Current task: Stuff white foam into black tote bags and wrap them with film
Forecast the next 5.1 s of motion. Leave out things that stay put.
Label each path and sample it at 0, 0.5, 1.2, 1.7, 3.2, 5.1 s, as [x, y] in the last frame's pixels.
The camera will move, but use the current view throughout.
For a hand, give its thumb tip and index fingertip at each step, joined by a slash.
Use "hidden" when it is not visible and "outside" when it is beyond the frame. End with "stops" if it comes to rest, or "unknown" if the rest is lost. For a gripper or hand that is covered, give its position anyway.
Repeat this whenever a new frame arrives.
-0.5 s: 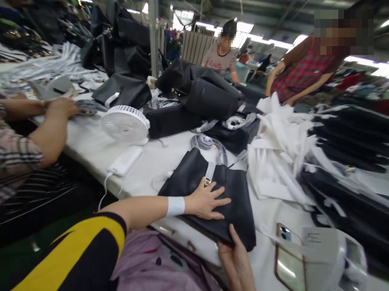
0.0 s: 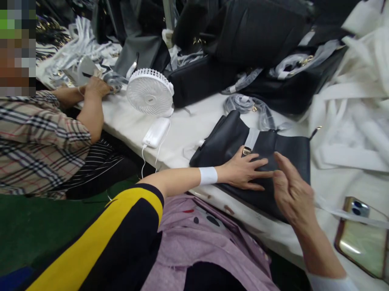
clear plastic film strip: [346, 215] [346, 215] [194, 131] outside stops
left hand: [261, 186]/[270, 173] [202, 144]/[206, 134] [199, 132]/[200, 129] [210, 143]/[208, 134] [239, 141]/[248, 131] [251, 176]/[261, 156]
right hand: [275, 173]/[273, 156] [247, 162]/[246, 151] [249, 165]/[250, 152] stops

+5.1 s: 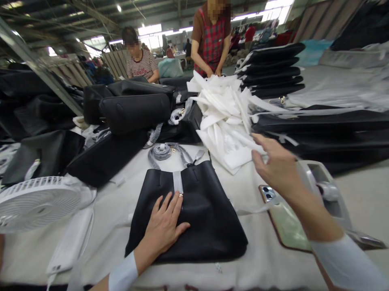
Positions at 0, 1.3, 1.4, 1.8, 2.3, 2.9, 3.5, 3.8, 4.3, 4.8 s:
white foam sheet: hidden [260, 221] [264, 224] [241, 205] [231, 201] [232, 209] [233, 204] [230, 208] [232, 213] [232, 212]
left hand: [187, 221]/[184, 195] [217, 199]/[211, 183] [217, 198]/[209, 185] [216, 194]/[209, 185] [217, 195]/[209, 188] [223, 197]/[218, 182] [227, 211]/[234, 192] [228, 211]/[233, 199] [227, 201]/[229, 201] [229, 200]/[231, 200]

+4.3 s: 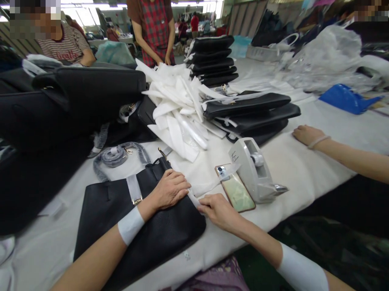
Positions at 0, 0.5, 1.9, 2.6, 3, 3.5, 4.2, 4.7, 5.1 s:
black tote bag with gold clasp: [139, 220] [139, 218] [131, 227] [130, 225] [126, 231] [126, 231] [97, 234] [102, 224] [109, 224]
white foam sheet: [193, 199] [193, 198] [189, 187] [187, 187] [186, 187] [186, 187] hidden hidden hidden
white foam sheet: hidden hidden hidden hidden [172, 134] [166, 145] [29, 231] [61, 241] [82, 232]
left hand: [187, 190]/[190, 188] [189, 188]/[192, 187] [190, 173]/[188, 179] [180, 182]/[184, 169] [184, 201]/[180, 176] [172, 196]/[166, 171] [23, 242]/[47, 234] [58, 245]/[62, 254] [81, 235]/[88, 240]
right hand: [201, 207]/[205, 218] [198, 208]/[196, 214] [189, 196]/[191, 182] [185, 191]/[179, 181] [176, 148]/[182, 140] [179, 165]/[182, 165] [56, 246]/[58, 244] [76, 233]/[81, 238] [77, 231]/[85, 236]

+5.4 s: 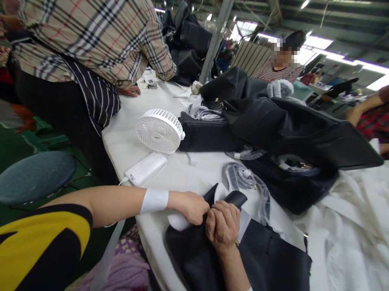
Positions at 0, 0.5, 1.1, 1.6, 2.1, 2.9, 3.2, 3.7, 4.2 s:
black tote bag with gold clasp: [238, 252] [242, 255] [250, 272] [252, 284] [251, 277] [251, 276] [250, 273] [243, 289] [243, 289]
white foam sheet: [194, 210] [189, 217] [198, 219] [194, 218] [193, 215] [194, 215] [194, 210] hidden hidden
left hand: [199, 219]/[198, 223] [184, 222]/[182, 221] [201, 246]/[191, 233] [196, 229]/[186, 227] [190, 224]/[186, 220] [190, 230]/[190, 232] [200, 226]/[188, 232] [198, 218]/[187, 223] [212, 246]/[214, 223]
right hand: [213, 212]/[208, 212] [209, 206]/[207, 212] [210, 208]/[208, 215] [209, 209]/[207, 215] [208, 207]/[205, 213] [205, 205]/[202, 211] [209, 201]/[202, 196] [210, 216]/[214, 199] [201, 248]/[217, 225]

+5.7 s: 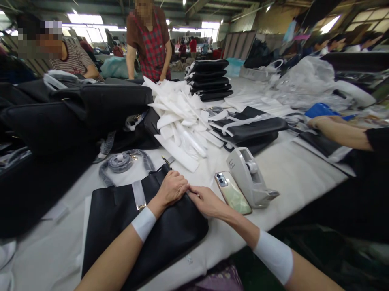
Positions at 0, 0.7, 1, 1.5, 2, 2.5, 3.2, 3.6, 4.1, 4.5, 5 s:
black tote bag with gold clasp: [145, 225] [147, 221] [145, 219] [140, 223] [140, 225] [133, 230] [140, 233] stops
white foam sheet: [190, 192] [201, 205] [198, 204] [191, 201] [192, 198] [191, 204] [181, 187] stops
clear plastic film strip: [201, 182] [201, 182] [201, 182] [201, 182] [201, 182] [201, 182] [202, 198] [214, 187] [214, 187] [216, 186] [219, 186]
left hand: [190, 185]/[185, 190] [200, 191]/[198, 192] [198, 192]/[201, 191] [195, 184]/[196, 187] [196, 183]/[197, 180] [190, 188]/[194, 182] [191, 223]/[190, 200] [191, 223]/[190, 200] [191, 224]/[187, 199] [190, 224]/[185, 199] [201, 216]/[197, 199]
right hand: [192, 195]/[188, 200] [208, 211]/[201, 217] [205, 206]/[199, 214] [189, 208]/[192, 202] [189, 206]/[193, 193] [193, 207]/[195, 203] [202, 184]/[203, 187] [208, 181]/[210, 182] [215, 171]/[218, 176] unknown

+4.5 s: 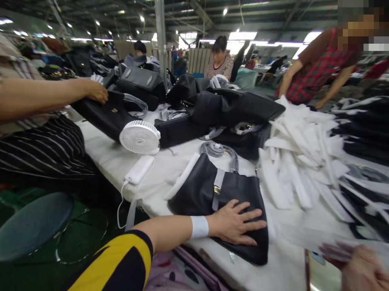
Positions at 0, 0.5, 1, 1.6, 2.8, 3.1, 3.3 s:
clear plastic film strip: [319, 252] [327, 255] [323, 255] [384, 283] [122, 217] [145, 196] [148, 192]
left hand: [256, 245]/[263, 223] [273, 253]/[275, 236] [274, 251]/[275, 237] [278, 241]/[271, 236] [169, 187]/[171, 185] [173, 176]/[174, 182] [174, 176]/[174, 179]

